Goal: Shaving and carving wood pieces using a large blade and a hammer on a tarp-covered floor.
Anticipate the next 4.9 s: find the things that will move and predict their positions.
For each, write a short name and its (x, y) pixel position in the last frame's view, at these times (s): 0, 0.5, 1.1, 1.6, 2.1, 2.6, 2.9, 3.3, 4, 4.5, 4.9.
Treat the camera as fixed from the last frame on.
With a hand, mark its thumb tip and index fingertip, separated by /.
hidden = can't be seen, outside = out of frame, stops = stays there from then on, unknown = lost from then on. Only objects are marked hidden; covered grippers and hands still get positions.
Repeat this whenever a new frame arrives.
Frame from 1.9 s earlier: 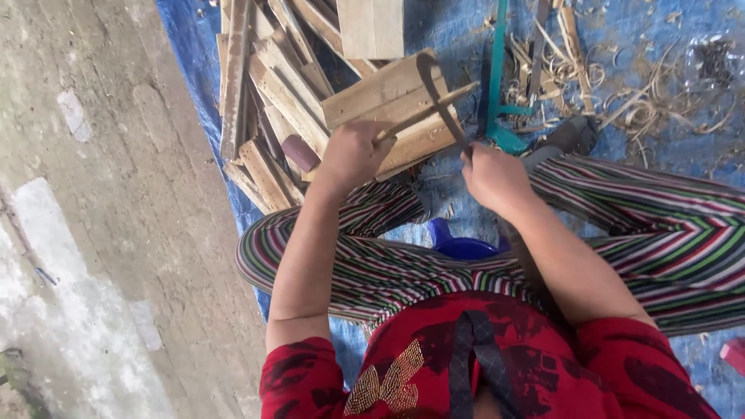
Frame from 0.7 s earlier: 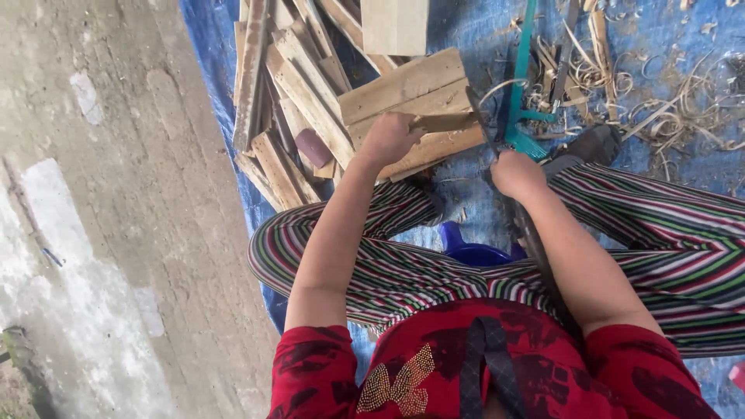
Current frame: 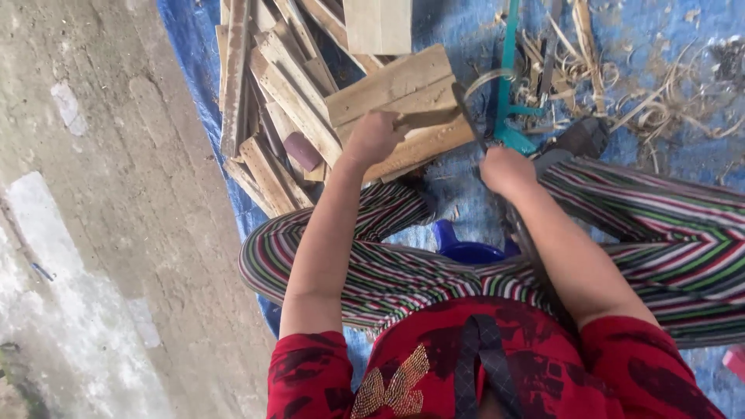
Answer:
large curved blade with long handle: (476, 133) (493, 133) (464, 128) (474, 129) (476, 130) (465, 130) (486, 125) (482, 135) (456, 161) (482, 175) (553, 138)
short thin wooden plank: (424, 119) (422, 114) (436, 111) (431, 112) (430, 113) (419, 104) (418, 94) (428, 124) (422, 136) (411, 206) (430, 185)
left hand: (397, 132)/(400, 132) (393, 128)/(395, 129) (412, 120)/(407, 124) (405, 126)/(406, 126) (405, 126)/(407, 125) (391, 119)/(392, 123) (390, 115)/(393, 119) (406, 145)/(399, 135) (394, 152)/(392, 142) (355, 225)/(380, 211) (379, 209)/(379, 205)
right hand: (483, 162)/(494, 166) (503, 159)/(507, 168) (469, 152)/(476, 157) (478, 145)/(482, 156) (487, 152)/(490, 158) (475, 160)/(481, 164) (491, 144)/(496, 150) (487, 154)/(496, 164) (468, 194)/(476, 189) (518, 209)/(517, 196) (574, 181)/(579, 182)

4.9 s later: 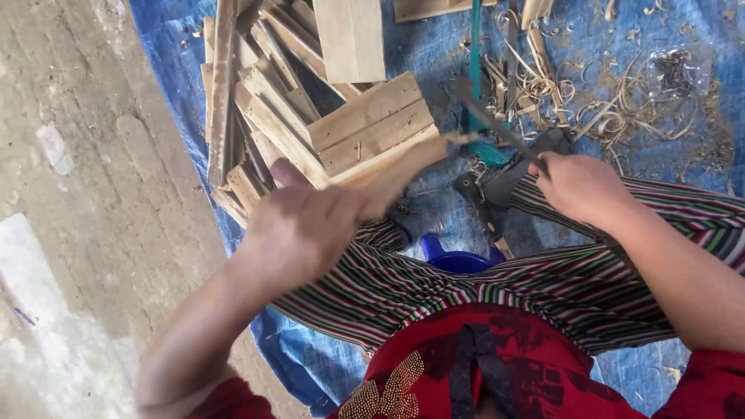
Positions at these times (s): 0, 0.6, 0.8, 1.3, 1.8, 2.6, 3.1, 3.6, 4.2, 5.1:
large curved blade with long handle: (514, 142) (468, 152) (464, 155) (441, 165) (468, 167) (455, 189) (444, 187) (443, 179) (447, 187) (451, 186)
short thin wooden plank: (402, 175) (411, 168) (401, 166) (414, 220) (440, 219) (434, 179) (405, 214) (411, 200) (420, 213) (433, 227)
left hand: (358, 200)/(359, 196) (376, 185)/(378, 177) (362, 185)/(366, 176) (409, 184)/(390, 158) (432, 219)/(426, 221) (445, 164)/(446, 157) (438, 196)/(412, 198) (436, 206)/(412, 168) (431, 227)/(426, 230) (444, 228)/(444, 216)
right hand: (538, 178)/(543, 179) (464, 177)/(472, 153) (465, 172)/(460, 145) (440, 177)/(438, 180) (466, 187)/(483, 156) (461, 216)/(498, 148) (452, 207)/(452, 168) (452, 201)/(452, 168) (447, 210)/(460, 171) (452, 206)/(464, 167)

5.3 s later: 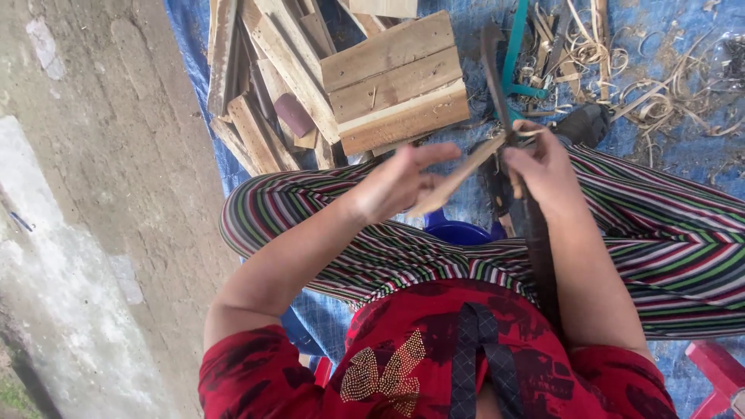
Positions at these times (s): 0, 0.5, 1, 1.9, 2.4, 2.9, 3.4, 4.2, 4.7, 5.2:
large curved blade with long handle: (505, 121) (497, 96) (499, 77) (503, 76) (494, 72) (507, 36) (509, 40) (617, 73) outside (711, 113)
short thin wooden plank: (459, 175) (451, 78) (442, 20) (426, 7) outside (436, 5) (428, 6) outside (358, 3) (257, 75)
left hand: (408, 145)/(457, 147) (453, 85)/(453, 73) (436, 30)/(441, 16) (407, 15)/(395, 36) outside (414, 3)/outside (410, 10)/outside (384, 2)/outside (336, 1)/outside (216, 66)/(178, 17)
right hand: (508, 152)/(514, 126) (491, 115)/(496, 89) (486, 110)/(497, 104) (492, 103)/(502, 96) (478, 108)/(487, 108) (491, 101)/(504, 80) (492, 106)/(503, 78) (589, 116)/(610, 97) outside (640, 146)/(647, 126)

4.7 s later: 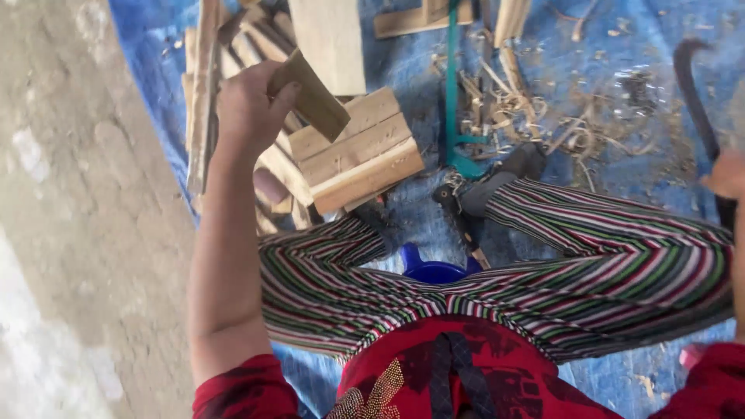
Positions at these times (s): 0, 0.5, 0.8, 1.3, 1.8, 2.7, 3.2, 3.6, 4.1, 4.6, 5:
large curved blade with long handle: (708, 137) (617, 141) (549, 143) stops
short thin wooden plank: (311, 95) (217, 160) (169, 147) (171, 143) (218, 128) (190, 131) (271, 122) (352, 141) (396, 128) (405, 147) (405, 147)
small slatted wooden stool: (356, 151) (356, 151) (356, 151) (353, 143) (348, 145) (495, 101) (525, 92) (543, 86) (562, 81) (541, 100) (541, 100)
dark-handled hammer: (461, 228) (461, 228) (461, 228) (461, 228) (461, 228) (461, 228) (461, 228) (461, 228) (461, 228) (456, 175) (439, 194)
left hand: (293, 96)/(293, 83) (198, 158)/(165, 127) (136, 156)/(127, 154) (128, 169)/(129, 165) (162, 142)/(164, 143) (148, 144)/(148, 144) (246, 152)/(212, 112) (340, 157)/(334, 143) (382, 158)/(382, 164) (393, 166)/(387, 162) (381, 165)/(381, 168)
right hand: (700, 182)/(723, 178) (574, 171)/(575, 154) (444, 155)/(452, 139) (405, 151)/(412, 144) (396, 155)/(409, 158) (564, 125)/(576, 126) unknown

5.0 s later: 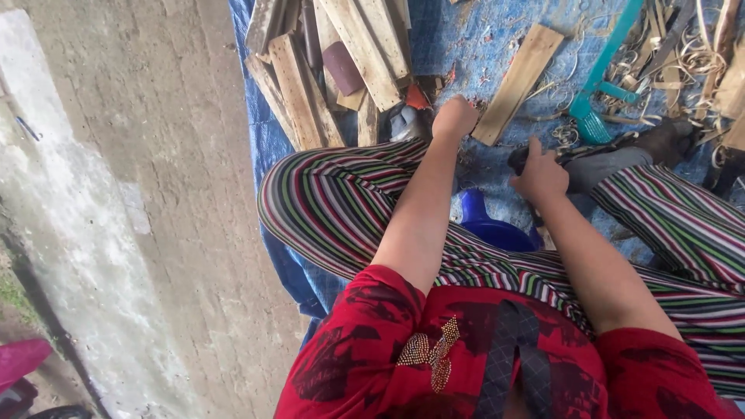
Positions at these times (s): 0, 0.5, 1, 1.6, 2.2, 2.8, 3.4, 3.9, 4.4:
dark-handled hammer: (524, 165) (554, 224) (631, 265) (577, 246) (540, 233) (520, 197) (519, 199) (522, 203) (520, 210)
wooden-handled chisel: hidden hidden hidden hidden (311, 44) (311, 44) (313, 40) (312, 45) (332, 71)
left hand: (466, 106)/(463, 110) (476, 112)/(471, 116) (442, 88)/(443, 87) (463, 80)/(458, 73) (271, 77)/(270, 73) (326, 69)/(314, 67) (329, 65)/(310, 65) (322, 72)/(324, 73) (324, 121)/(323, 105)
right hand: (511, 177)/(537, 137) (560, 221)/(569, 200) (620, 253)/(628, 232) (537, 219)/(555, 200) (562, 218)/(590, 186) (552, 238)/(556, 230) (540, 240)/(544, 229) (538, 240)/(541, 231) (527, 240)/(530, 232)

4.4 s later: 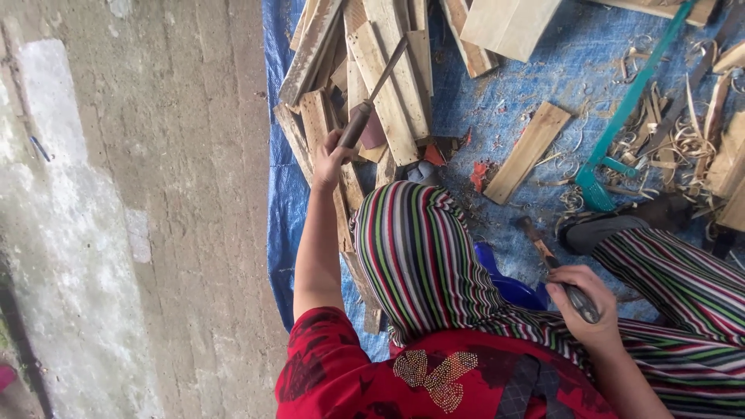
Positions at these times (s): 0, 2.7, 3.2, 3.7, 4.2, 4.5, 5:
dark-handled hammer: (555, 268) (530, 288) (537, 293) (574, 298) stops
wooden-handled chisel: (365, 109) outside (669, 50) (602, 81) (595, 109) (598, 107) (543, 92)
left hand: (351, 154)/(351, 139) outside (672, 65)/(685, 40) (608, 109)/(612, 95) (597, 133)/(597, 120) (597, 131)/(599, 117) (565, 105)/(566, 103)
right hand: (549, 290)/(552, 282) (499, 306)/(503, 289) (511, 312)/(513, 291) (597, 266)/(595, 244) (624, 195)/(614, 199) (659, 196)/(620, 197) (650, 202)/(655, 201)

